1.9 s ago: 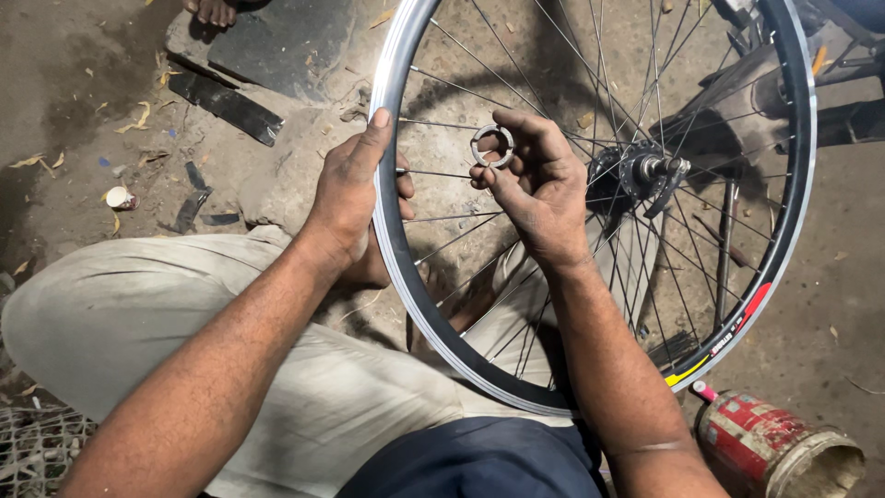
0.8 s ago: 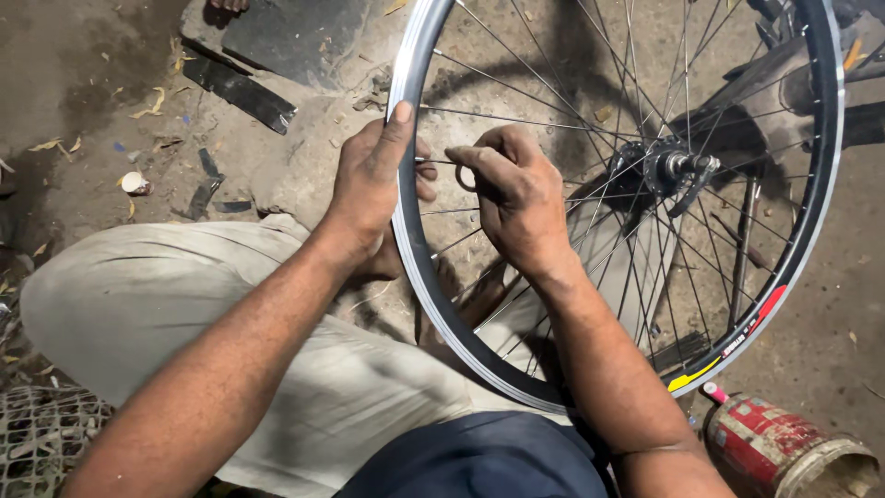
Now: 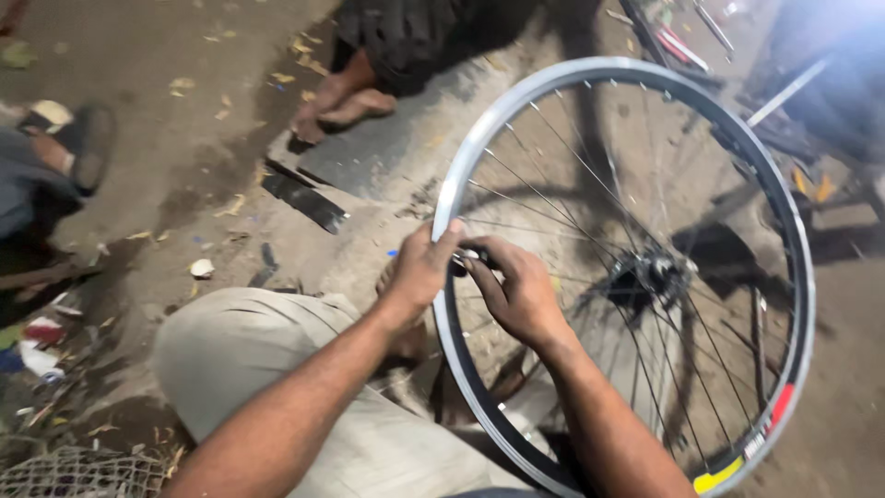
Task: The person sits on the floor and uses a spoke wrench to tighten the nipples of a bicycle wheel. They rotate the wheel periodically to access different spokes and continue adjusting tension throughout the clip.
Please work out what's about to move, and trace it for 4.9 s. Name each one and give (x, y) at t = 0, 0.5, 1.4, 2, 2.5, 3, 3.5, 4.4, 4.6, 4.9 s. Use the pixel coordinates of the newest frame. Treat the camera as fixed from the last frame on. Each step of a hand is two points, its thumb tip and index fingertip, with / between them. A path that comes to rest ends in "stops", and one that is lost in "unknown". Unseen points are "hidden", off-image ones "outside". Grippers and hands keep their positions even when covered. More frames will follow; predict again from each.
bicycle wheel with black and silver rim: (640, 277) (636, 280) (644, 289) (693, 346) stops
ring-shaped metal spoke wrench: (467, 256) (477, 255) (476, 265) (470, 301) (471, 332) (468, 331) (474, 316) (480, 314) (478, 310) (502, 307)
lit light bulb with socket and wires: hidden outside hidden hidden outside (513, 39) (408, 204) (291, 454) (322, 437) outside
left hand: (456, 228)/(466, 235) (468, 224)/(465, 240) (475, 227)/(461, 238) unknown
right hand: (471, 267)/(471, 251) (472, 272)/(485, 247) (468, 282)/(486, 275) (458, 320)/(471, 306) (460, 348)/(478, 340) (457, 342)/(472, 333) (465, 329)/(476, 324) (468, 333)/(482, 327) (469, 326)/(484, 320) (493, 321)/(507, 309)

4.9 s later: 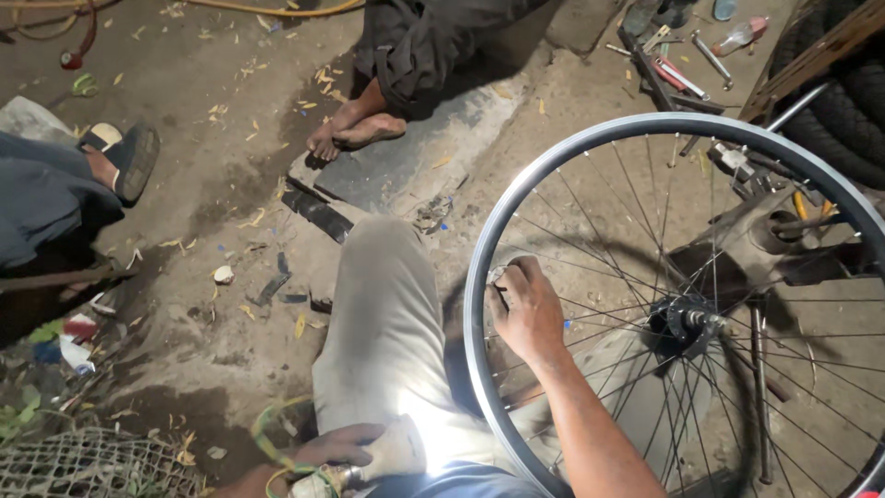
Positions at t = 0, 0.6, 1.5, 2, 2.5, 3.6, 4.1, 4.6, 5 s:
bicycle wheel with black and silver rim: (682, 322) (682, 322) (658, 322) (655, 316) (650, 316) stops
ring-shaped metal spoke wrench: (498, 277) (512, 282) (502, 280) (502, 282) (503, 277) (496, 299) (501, 308) stops
lit light bulb with socket and wires: (391, 451) (402, 414) stops
left hand: (344, 494)/(366, 456) outside/(305, 437) (506, 230)/(493, 252) (508, 229)/(492, 250) (510, 231)/(494, 248) (513, 239)/(498, 241) stops
right hand: (490, 290)/(502, 278) (502, 293)/(512, 284) (492, 290)/(502, 261) (493, 288)/(504, 270) (498, 285)/(505, 272) (499, 303)/(497, 299) (497, 317)/(503, 297) (495, 322)/(512, 305) (494, 324)/(500, 307)

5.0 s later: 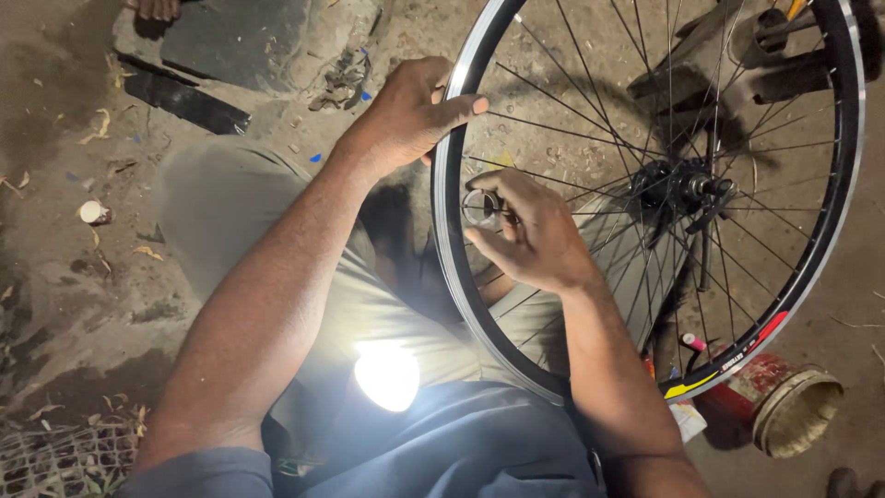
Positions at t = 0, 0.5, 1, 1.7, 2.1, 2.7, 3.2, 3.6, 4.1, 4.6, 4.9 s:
bicycle wheel with black and silver rim: (666, 188) (705, 197) (698, 193) (709, 191) (706, 193) (693, 181) (702, 177) (703, 173) (706, 171) (705, 179) (706, 181)
ring-shaped metal spoke wrench: (481, 208) (506, 204) (514, 185) (525, 143) (584, 104) (496, 163) (506, 162) (507, 163) (504, 164) (505, 169) (498, 173)
left hand: (490, 102)/(463, 107) (522, 98)/(500, 91) (524, 97)/(499, 66) (524, 112)/(514, 86) (530, 108)/(522, 76) (513, 101)/(504, 57) (523, 101)/(507, 55) (521, 97)/(504, 61) (519, 93)/(504, 61) (517, 95)/(503, 67) (521, 102)/(502, 69)
right hand: (474, 227)/(478, 202) (504, 205)/(508, 180) (500, 202)/(502, 145) (514, 162)/(528, 148) (559, 134)/(576, 125) (503, 169)/(500, 151) (512, 159)/(511, 152) (508, 158)/(517, 156) (500, 184)/(523, 164) (503, 188)/(517, 171) (492, 182)/(501, 158)

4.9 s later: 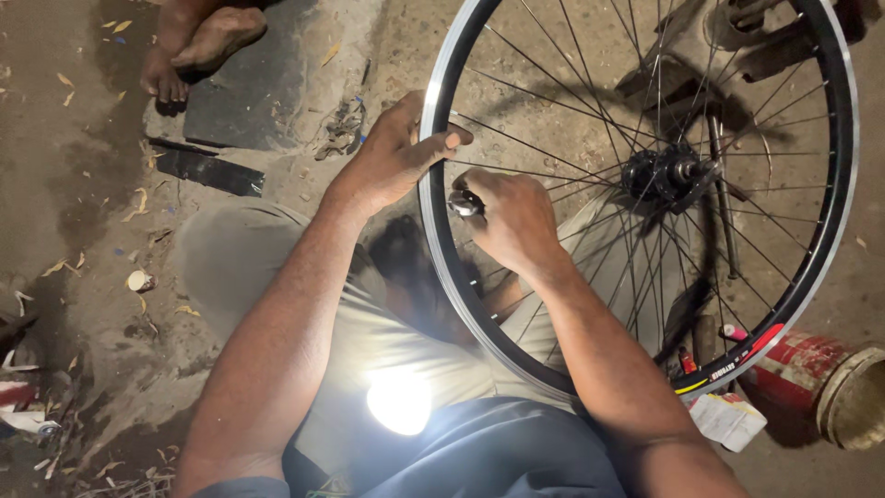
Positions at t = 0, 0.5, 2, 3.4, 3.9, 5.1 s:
bicycle wheel with black and silver rim: (658, 176) (662, 176) (656, 196) (648, 198) (656, 190) (646, 172)
ring-shaped metal spoke wrench: (465, 203) (466, 203) (479, 171) (473, 212) (477, 203) (451, 197)
left hand: (463, 138)/(448, 111) (464, 138)/(449, 114) (485, 153)/(462, 108) (472, 153)/(456, 129) (471, 152)/(472, 121) (450, 147)/(444, 111)
right hand: (462, 212)/(464, 189) (465, 210)/(473, 186) (471, 181)/(468, 163) (482, 231)/(483, 214) (469, 225)/(471, 191) (454, 221)/(447, 183)

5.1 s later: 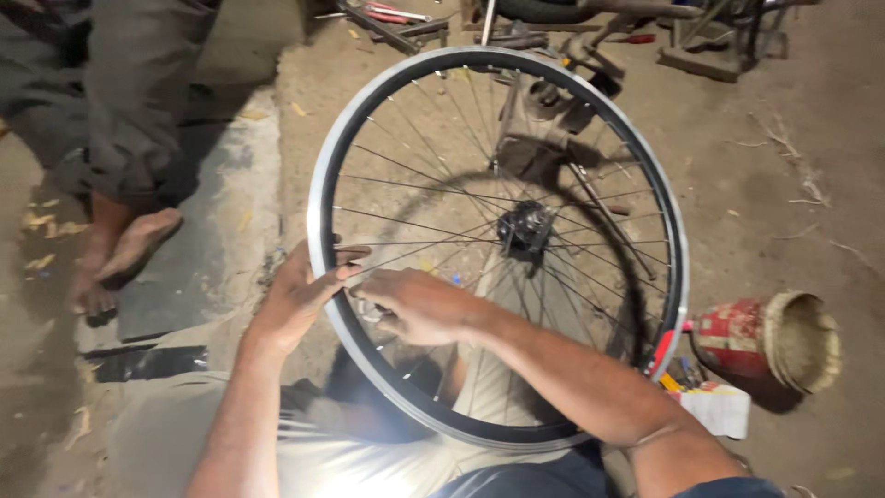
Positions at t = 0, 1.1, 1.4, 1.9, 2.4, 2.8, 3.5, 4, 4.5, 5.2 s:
bicycle wheel with black and silver rim: (516, 235) (520, 236) (512, 223) (509, 240) (520, 227) (537, 226) (523, 234) (520, 232) (527, 228) (522, 224)
ring-shaped metal spoke wrench: (371, 308) (360, 273) (374, 282) (396, 299) (382, 293) (402, 283) (384, 302) (379, 299) (387, 265) (401, 286)
left hand: (351, 271)/(343, 243) (352, 264)/(359, 251) (350, 265)/(356, 264) (370, 259)/(370, 261) (363, 257)/(364, 252) (379, 250)/(379, 250) (368, 267)/(366, 271) (363, 264)/(358, 267) (381, 258)/(368, 254) (370, 256)/(366, 244)
right hand: (380, 328)/(363, 298) (363, 288)/(369, 271) (374, 299)/(376, 281) (400, 306)/(395, 292) (387, 303)/(386, 290) (402, 304)/(392, 282) (392, 314)/(398, 295) (382, 315)/(380, 295) (383, 276)/(387, 264) (408, 304)/(397, 291)

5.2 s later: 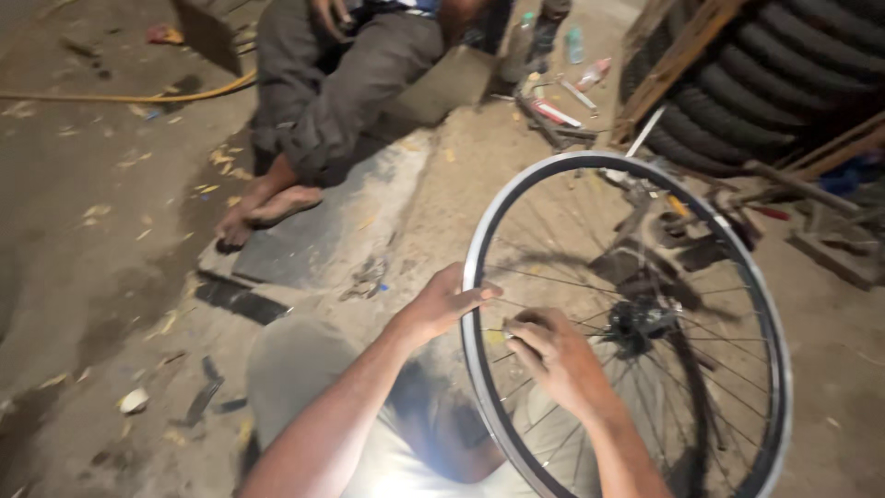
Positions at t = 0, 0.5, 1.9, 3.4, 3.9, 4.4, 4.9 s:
bicycle wheel with black and silver rim: (635, 326) (632, 325) (635, 327) (632, 323) (679, 346) (616, 328) (610, 315)
ring-shaped metal spoke wrench: (510, 329) (493, 334) (497, 335) (491, 327) (496, 300) (502, 274) (530, 256)
left hand: (489, 295)/(486, 285) (489, 299)/(491, 291) (488, 299)/(488, 288) (477, 298)/(475, 279) (578, 321)/(557, 265) (510, 289)/(506, 247) (473, 289)/(476, 243)
right hand: (509, 347)/(506, 332) (494, 346)/(502, 330) (491, 345)/(504, 326) (485, 339)/(489, 292) (581, 285)/(590, 290) (510, 285)/(516, 287) (523, 278)/(533, 264)

